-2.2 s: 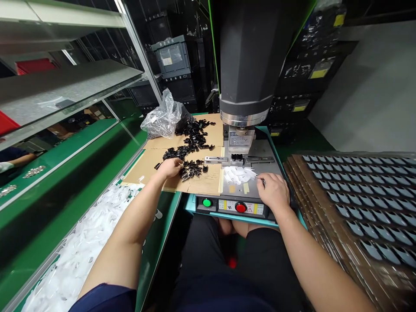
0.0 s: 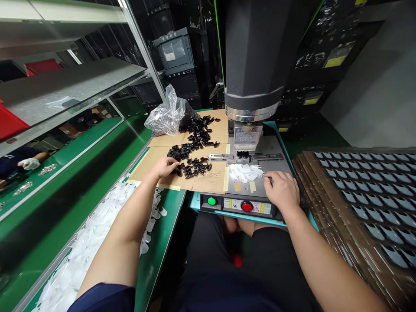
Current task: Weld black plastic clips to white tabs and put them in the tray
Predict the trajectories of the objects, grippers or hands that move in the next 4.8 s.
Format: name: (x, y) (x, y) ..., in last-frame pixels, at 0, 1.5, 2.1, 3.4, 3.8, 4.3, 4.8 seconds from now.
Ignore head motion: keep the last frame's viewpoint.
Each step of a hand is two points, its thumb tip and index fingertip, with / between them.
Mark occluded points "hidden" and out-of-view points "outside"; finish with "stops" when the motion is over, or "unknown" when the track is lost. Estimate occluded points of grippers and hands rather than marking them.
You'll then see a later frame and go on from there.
left hand: (178, 163)/(177, 164) (178, 164)/(178, 160) (177, 165)/(179, 158) (182, 156)/(180, 156) (180, 161)/(180, 160) (190, 159)/(186, 157) (191, 156)/(188, 152)

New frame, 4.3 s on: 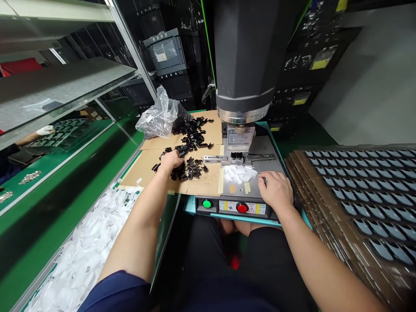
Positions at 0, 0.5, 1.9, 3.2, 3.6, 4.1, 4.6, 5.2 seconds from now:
left hand: (185, 161)/(180, 159) (185, 158)/(182, 154) (188, 156)/(187, 154) (165, 165)/(164, 165) (167, 165)/(165, 166) (159, 169)/(157, 168) (160, 171)/(159, 171) (157, 170)/(157, 164)

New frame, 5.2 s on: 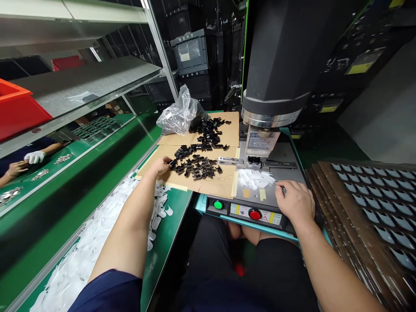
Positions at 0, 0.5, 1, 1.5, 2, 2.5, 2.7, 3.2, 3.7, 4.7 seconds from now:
left hand: (171, 167)/(171, 161) (167, 169)/(170, 163) (175, 166)/(176, 163) (185, 160)/(180, 158) (182, 164)/(181, 162) (180, 159)/(176, 156) (178, 163)/(176, 160) (178, 157)/(176, 153) (180, 155)/(181, 149) (179, 157)/(180, 155)

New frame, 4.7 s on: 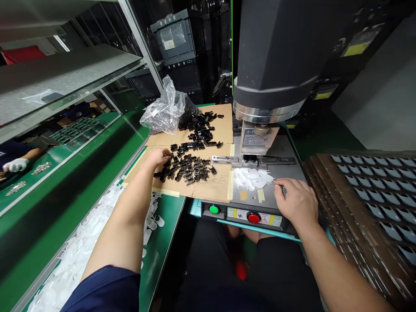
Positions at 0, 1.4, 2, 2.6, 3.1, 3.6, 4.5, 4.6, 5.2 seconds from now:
left hand: (169, 158)/(171, 155) (186, 152)/(180, 150) (170, 145)/(171, 143) (180, 147)/(178, 145) (185, 151)/(184, 147) (180, 151)/(180, 150) (186, 148)/(184, 146) (183, 144)/(183, 142) (193, 149)/(190, 144)

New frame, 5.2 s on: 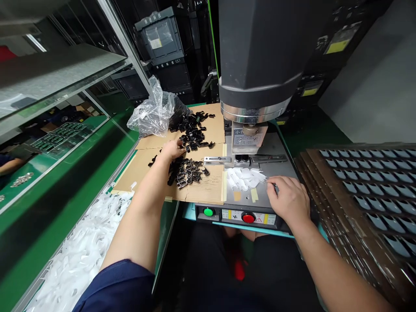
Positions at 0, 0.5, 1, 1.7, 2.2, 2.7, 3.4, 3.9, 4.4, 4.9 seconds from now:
left hand: (185, 150)/(182, 145) (179, 154)/(180, 151) (187, 143)/(181, 141) (186, 151)/(188, 146) (184, 150)/(183, 148) (191, 150)/(192, 146) (194, 149)/(196, 145) (191, 153)/(192, 153) (197, 149)/(199, 144) (192, 153)/(192, 152)

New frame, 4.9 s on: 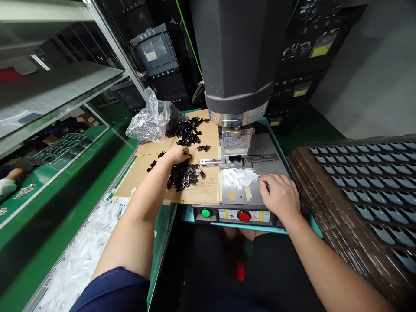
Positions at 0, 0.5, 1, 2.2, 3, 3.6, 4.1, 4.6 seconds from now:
black plastic clip: (232, 159) (232, 159) (232, 159) (232, 159) (232, 159) (232, 159) (232, 159) (237, 197)
black plastic clip: (239, 159) (239, 159) (239, 159) (239, 159) (239, 159) (239, 159) (239, 158) (248, 197)
left hand: (188, 157)/(188, 156) (180, 152)/(180, 148) (185, 154)/(184, 150) (186, 157)/(187, 157) (202, 156)/(202, 154) (229, 166)/(229, 156) (237, 160)/(237, 157) (241, 207)/(238, 193)
right hand: (264, 183)/(261, 182) (264, 183)/(261, 182) (264, 182)/(261, 182) (264, 182)/(261, 182) (264, 183)/(261, 183) (256, 170)/(255, 162) (239, 158)/(239, 155) (245, 204)/(248, 193)

